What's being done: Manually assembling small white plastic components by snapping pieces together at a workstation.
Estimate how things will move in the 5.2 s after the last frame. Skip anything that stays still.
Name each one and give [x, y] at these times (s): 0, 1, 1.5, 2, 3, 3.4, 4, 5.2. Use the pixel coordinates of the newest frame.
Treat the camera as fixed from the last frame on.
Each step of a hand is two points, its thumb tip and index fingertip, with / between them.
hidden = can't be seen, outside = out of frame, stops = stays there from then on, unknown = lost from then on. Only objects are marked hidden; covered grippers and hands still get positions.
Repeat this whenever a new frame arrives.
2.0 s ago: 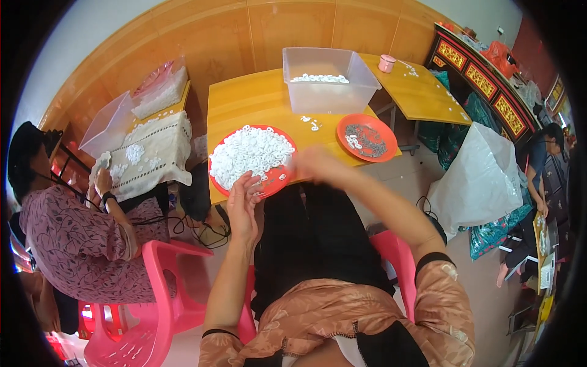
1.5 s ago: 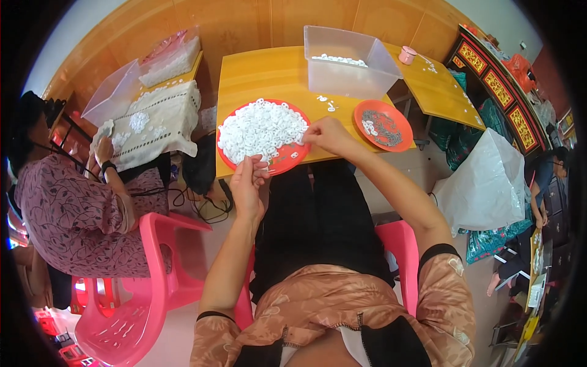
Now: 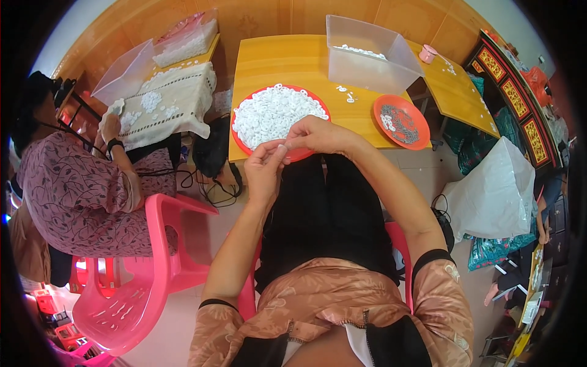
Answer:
left hand: [284, 147]/[285, 140] [259, 141]/[261, 136] [265, 141]/[269, 136] [269, 142]/[270, 136] [271, 142]/[274, 138] [279, 145]/[279, 138] [286, 147]/[286, 144] [278, 144]/[279, 142]
right hand: [291, 148]/[295, 149] [287, 152]/[293, 143] [309, 130]/[314, 127] [312, 129]/[313, 127] [297, 145]/[303, 143] [295, 138]/[298, 138] [290, 144]/[294, 146] [295, 137]/[295, 137]

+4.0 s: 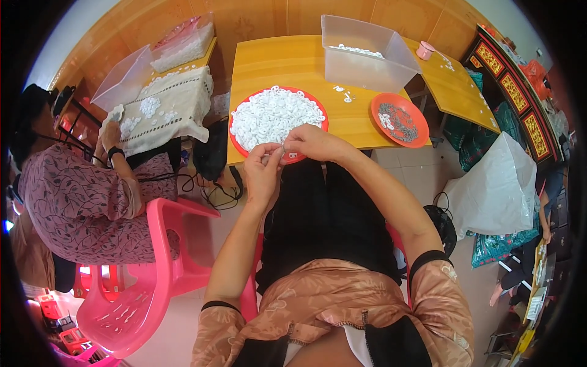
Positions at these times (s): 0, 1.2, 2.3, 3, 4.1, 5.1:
right hand: [288, 147]/[292, 149] [292, 140]/[292, 139] [287, 148]/[284, 143] [285, 142]/[288, 143] [300, 134]/[294, 134] [300, 152]/[297, 140]

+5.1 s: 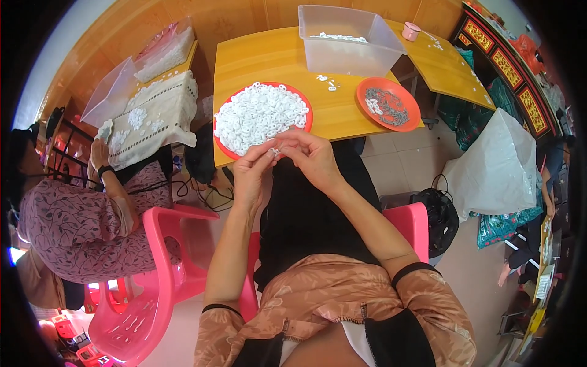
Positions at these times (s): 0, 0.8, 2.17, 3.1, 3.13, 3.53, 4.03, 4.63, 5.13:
white plastic buckle base: [274, 151] [278, 154] [283, 158] [276, 148] [274, 148] [276, 137] hidden hidden hidden
white plastic buckle cover: hidden hidden hidden hidden hidden [299, 138] [279, 170] stops
left hand: [274, 152]/[275, 140] [276, 154]/[278, 148] [283, 157]/[283, 151] [269, 151]/[271, 143] [269, 151]/[270, 143] [271, 138]/[272, 128] [258, 136]/[257, 126] [274, 137]/[270, 128] [267, 130]/[262, 120]
right hand: [286, 149]/[281, 137] [290, 151]/[286, 139] [292, 156]/[295, 147] [288, 134]/[291, 132] [288, 134]/[291, 133] [303, 142]/[302, 138] [293, 159]/[289, 150] [285, 173]/[287, 165] [290, 169]/[282, 160]

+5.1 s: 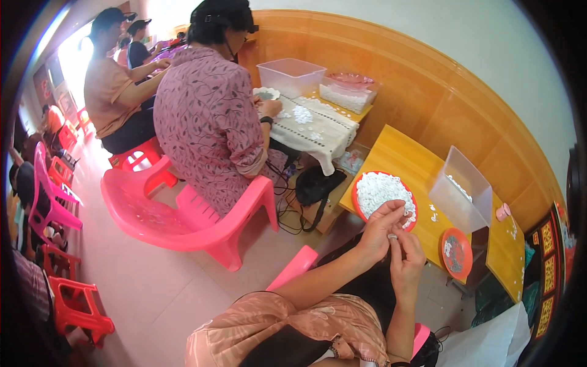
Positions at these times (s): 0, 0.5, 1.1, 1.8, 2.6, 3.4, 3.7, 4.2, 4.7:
white plastic buckle base: hidden hidden [412, 218] [413, 230] [415, 240] [415, 235] [413, 234] [415, 238] [413, 240]
white plastic buckle cover: [392, 237] [392, 239] [421, 224] [420, 229] [418, 238] [417, 234] [414, 233] [416, 237] [414, 239]
left hand: [401, 211]/[403, 204] [406, 213]/[409, 208] [408, 221]/[411, 213] [411, 230]/[414, 222] [414, 240]/[422, 234] [413, 234]/[422, 230] [411, 234]/[420, 230] stops
right hand: [399, 240]/[399, 232] [392, 243]/[394, 237] [426, 229]/[424, 217] [425, 235]/[424, 226] [429, 243]/[435, 235] [425, 242]/[416, 246] [417, 244]/[413, 244] [416, 246]/[419, 244] [411, 250]/[420, 243]

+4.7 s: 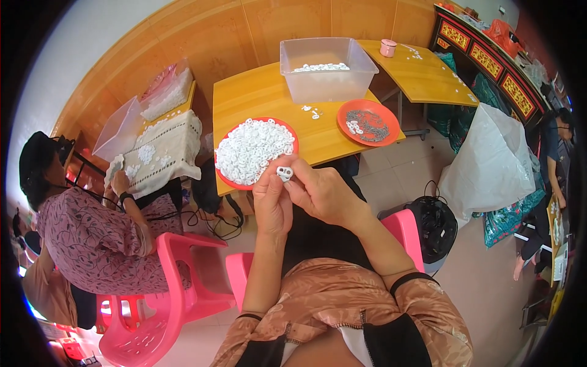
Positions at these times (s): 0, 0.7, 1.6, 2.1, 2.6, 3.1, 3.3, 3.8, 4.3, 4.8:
white plastic buckle base: [284, 174] [283, 177] [286, 191] hidden hidden hidden hidden hidden hidden hidden
white plastic buckle cover: [284, 172] [284, 176] [285, 190] hidden hidden hidden hidden hidden hidden hidden
left hand: [274, 175]/[289, 159] [273, 176]/[293, 160] [230, 168]/[239, 155] [204, 173]/[210, 164] [194, 178]/[201, 168] [209, 171]/[216, 163] [225, 165]/[232, 161] [268, 172]/[265, 170] [266, 172]/[264, 167] [285, 173]/[286, 173]
right hand: [290, 185]/[293, 169] [288, 183]/[292, 172] [291, 191]/[302, 198] [300, 117]/[310, 125] [279, 158]/[280, 157] [278, 159]/[283, 157] [277, 158]/[282, 155] [304, 176]/[301, 172] [314, 182]/[309, 178] [315, 182]/[313, 173]

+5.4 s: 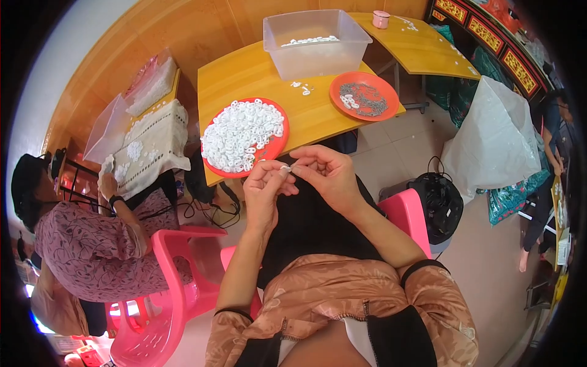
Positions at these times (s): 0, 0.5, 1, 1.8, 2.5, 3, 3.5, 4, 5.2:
left hand: [285, 170]/[287, 168] [289, 171]/[288, 162] [282, 169]/[278, 160] [285, 172]/[284, 166] [287, 171]/[285, 164] [289, 170]/[287, 165] [287, 170]/[286, 164] [241, 156]/[240, 152] [242, 159]/[242, 154]
right hand: [302, 168]/[298, 154] [304, 163]/[302, 146] [299, 168]/[296, 151] [300, 170]/[296, 149] [299, 169]/[297, 153] [303, 166]/[302, 163] [298, 167]/[294, 166] [266, 138]/[264, 136] [263, 177]/[262, 168]

